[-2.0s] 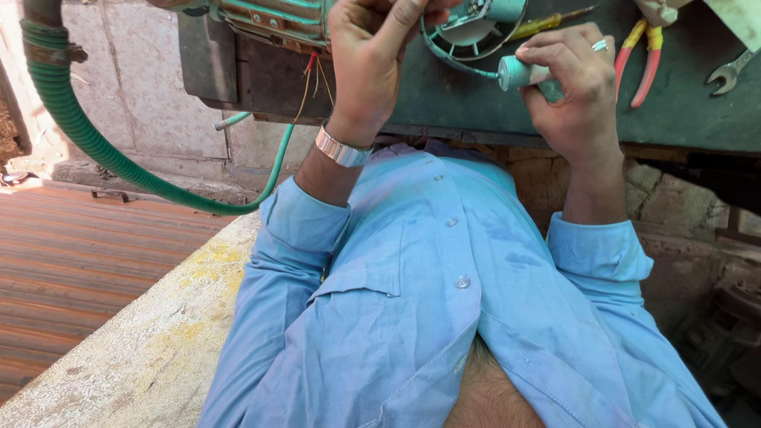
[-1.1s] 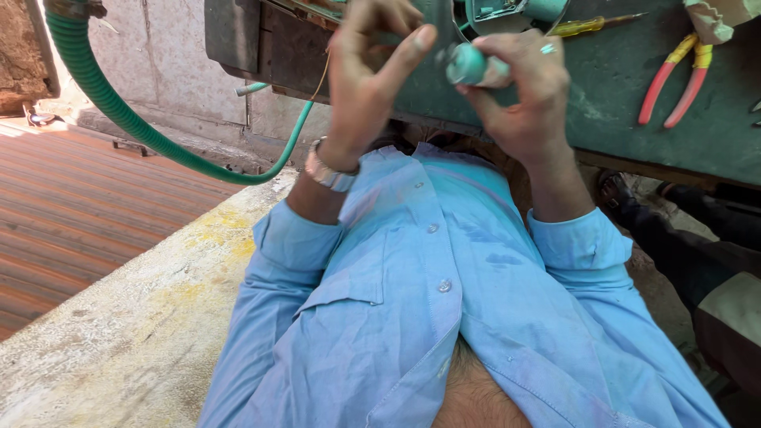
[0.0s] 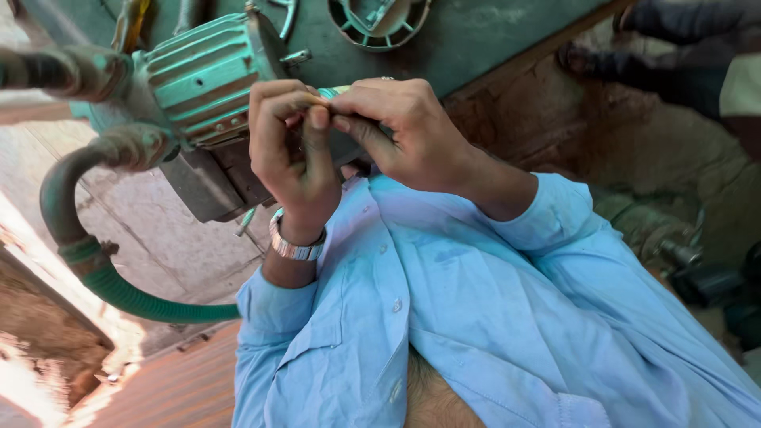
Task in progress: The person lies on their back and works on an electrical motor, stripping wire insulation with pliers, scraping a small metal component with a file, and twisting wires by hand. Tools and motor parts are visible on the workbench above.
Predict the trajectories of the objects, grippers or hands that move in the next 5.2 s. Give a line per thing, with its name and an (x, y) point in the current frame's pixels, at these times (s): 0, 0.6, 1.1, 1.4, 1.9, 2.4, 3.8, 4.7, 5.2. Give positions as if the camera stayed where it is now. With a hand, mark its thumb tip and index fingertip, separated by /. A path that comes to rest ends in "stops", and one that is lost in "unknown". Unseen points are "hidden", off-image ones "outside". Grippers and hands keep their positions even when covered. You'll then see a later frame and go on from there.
small teal and white capacitor with wire leads: (333, 93) hidden hidden hidden (358, 175) hidden (527, 69) (649, 65) outside
left hand: (321, 103)/(319, 107) (326, 84)/(333, 99) (354, 139)/(340, 132) (330, 136)/(325, 121) (309, 132)/(323, 120) (344, 125)/(348, 121) (391, 135)/(380, 128) (605, 50)/(609, 55) (555, 60)/(544, 61)
right hand: (341, 126)/(333, 111) (360, 133)/(355, 120) (356, 122)/(357, 116) (344, 106)/(356, 103) (331, 89)/(341, 96) (327, 103)/(346, 99) (438, 139)/(439, 123) (712, 40)/(708, 35) outside

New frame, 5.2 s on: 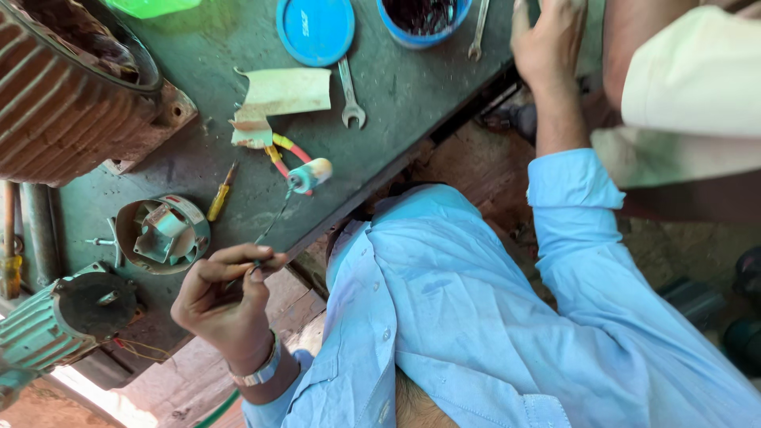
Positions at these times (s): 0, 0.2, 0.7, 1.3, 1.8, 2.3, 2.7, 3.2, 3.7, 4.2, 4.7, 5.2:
small teal and white capacitor with wire leads: (310, 176) (275, 203) (227, 252) (199, 271) (192, 277) (189, 274) (189, 282) (157, 293) (177, 295) (197, 296) (215, 298) (207, 299)
rusty orange flat scraping blade: hidden outside outside (193, 264) (206, 255) (214, 256) (216, 262) (215, 267) (218, 282) (198, 248) (202, 254) (185, 267)
left hand: (254, 262)/(244, 269) (231, 271)/(218, 281) (219, 292)/(215, 291) (213, 279)/(206, 270) (211, 280)/(199, 278) (201, 278)/(192, 280) (184, 282)/(175, 281) (176, 295)/(165, 295) (186, 288)/(179, 285) (191, 288)/(182, 289) (192, 293)/(195, 287) (190, 295)/(190, 285)
right hand: (520, 4)/outside (502, 9)/outside (502, 10)/outside (228, 286)/(235, 280) (225, 268)/(235, 263) (230, 274)/(239, 269) (245, 286)/(256, 282) (238, 283)/(249, 279) (233, 291)/(236, 284) (192, 271)/(206, 259) (193, 275)/(209, 265) (178, 290)/(199, 276)

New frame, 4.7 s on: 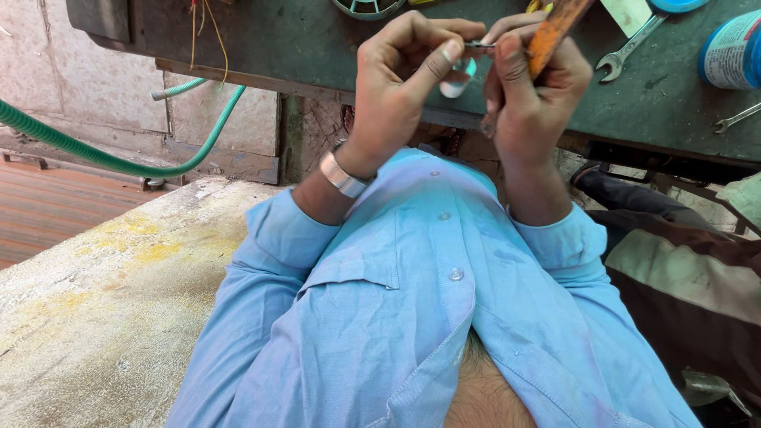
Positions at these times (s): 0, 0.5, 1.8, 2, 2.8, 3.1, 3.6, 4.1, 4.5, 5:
small teal and white capacitor with wire leads: (458, 78) (464, 71) (388, 140) (389, 136) (417, 146) (410, 137) (408, 138) (409, 140) (395, 134) (402, 137)
rusty orange flat scraping blade: (549, 39) (527, 26) (445, 80) (441, 82) (454, 84) (448, 102) (559, 69) (521, 51) (527, 84) (459, 91)
left hand: (456, 45)/(458, 44) (469, 48)/(472, 38) (409, 97)/(419, 96) (413, 94)/(427, 91) (418, 92)/(436, 105) (393, 75)/(426, 71) (389, 84)/(419, 102) (413, 108)/(433, 116) (402, 113)/(418, 114) (420, 112)/(437, 114)
right hand: (513, 40)/(503, 49) (491, 31)/(491, 45) (435, 100)/(439, 96) (441, 99)/(441, 95) (449, 105)/(447, 110) (452, 132)/(459, 138) (522, 103)/(502, 71) (462, 63)/(462, 76) (528, 107)/(507, 73) (453, 114)/(468, 107)

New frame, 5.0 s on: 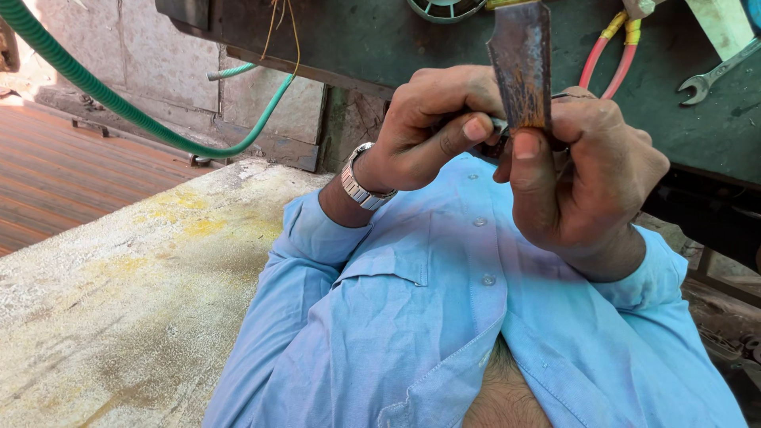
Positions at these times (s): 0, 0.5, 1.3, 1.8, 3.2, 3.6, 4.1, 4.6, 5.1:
small teal and white capacitor with wire leads: (461, 146) (467, 150) (488, 136) (500, 149) hidden hidden hidden hidden hidden
rusty orange flat scraping blade: (527, 107) (524, 106) (587, 129) (537, 112) (534, 128) (668, 137) (510, 138) (515, 128) (487, 145)
left hand: (484, 124)/(498, 126) (486, 125)/(504, 125) (459, 94)/(490, 101) (487, 110)/(513, 123) (508, 154)/(522, 139) (505, 141)/(493, 133) (481, 144)/(473, 140) (489, 150)/(484, 144) (462, 148)/(469, 146)
right hand: (518, 129)/(533, 122) (509, 128)/(527, 127) (560, 151)/(571, 146) (531, 137)/(555, 132) (541, 146)/(549, 146) (578, 161)/(601, 156) (499, 153)/(520, 151) (510, 150)/(527, 147) (491, 170)/(497, 164)

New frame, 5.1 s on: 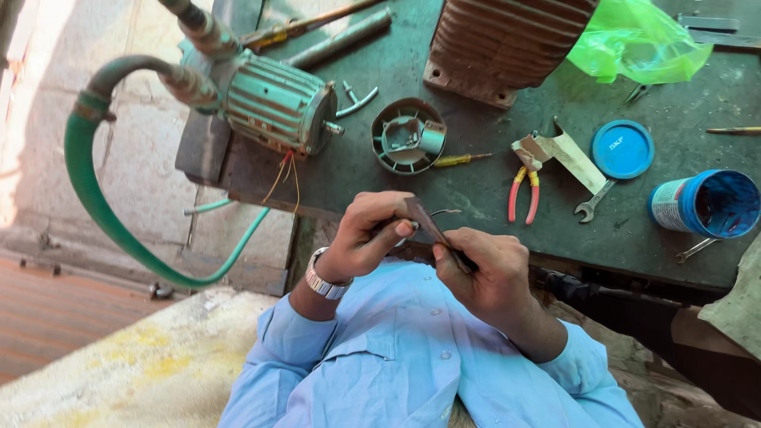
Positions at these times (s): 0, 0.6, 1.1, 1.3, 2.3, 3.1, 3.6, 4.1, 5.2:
small teal and white capacitor with wire leads: hidden hidden hidden hidden (498, 211) (502, 206) (504, 182) hidden (507, 181)
rusty orange flat scraping blade: (433, 229) (511, 237) (494, 254) (503, 248) hidden hidden hidden hidden hidden
left hand: (414, 230)/(420, 230) (426, 239)/(421, 237) (455, 259)/(446, 243) (461, 243)/(456, 217) (479, 218)/(468, 219) (481, 220)/(480, 212) (511, 195)/(503, 194) (517, 200)/(515, 197) (508, 209)/(498, 208)
right hand: (437, 247)/(441, 242) (474, 237)/(483, 215) (456, 244)/(468, 247) (465, 233)/(476, 242) unknown

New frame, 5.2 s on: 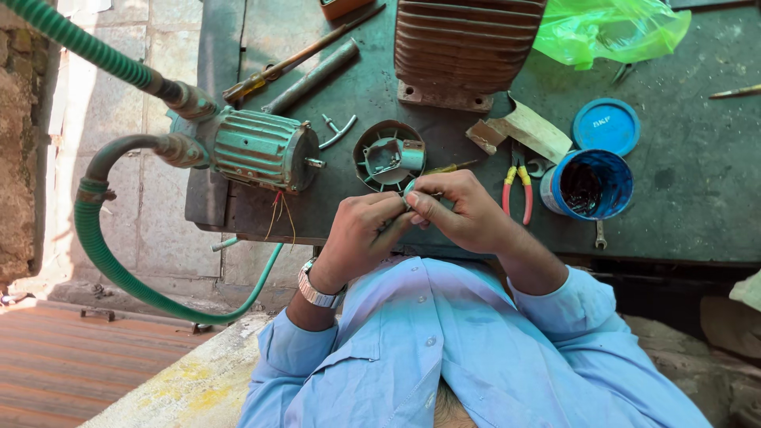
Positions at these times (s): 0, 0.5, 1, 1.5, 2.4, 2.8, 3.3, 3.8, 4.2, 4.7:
small teal and white capacitor with wire leads: (411, 190) (417, 188) (405, 205) (401, 174) hidden hidden hidden (431, 190) (433, 181) (418, 181)
left hand: (417, 217)/(409, 217) (408, 210)/(393, 214) (409, 210)/(400, 213) (412, 198)/(409, 189) (411, 161)/(426, 160) (414, 143)/(425, 152) (429, 165)/(438, 179) (421, 170)/(432, 177) (419, 174)/(428, 181) (398, 161)/(413, 168)
right hand: (410, 198)/(415, 214) (416, 203)/(412, 216) (420, 194)/(419, 210) (445, 187)/(431, 191) (464, 170)/(442, 165) (491, 172)/(461, 169) (477, 198)/(465, 213) (431, 200)/(443, 205) (427, 201)/(441, 201) (460, 177)/(445, 171)

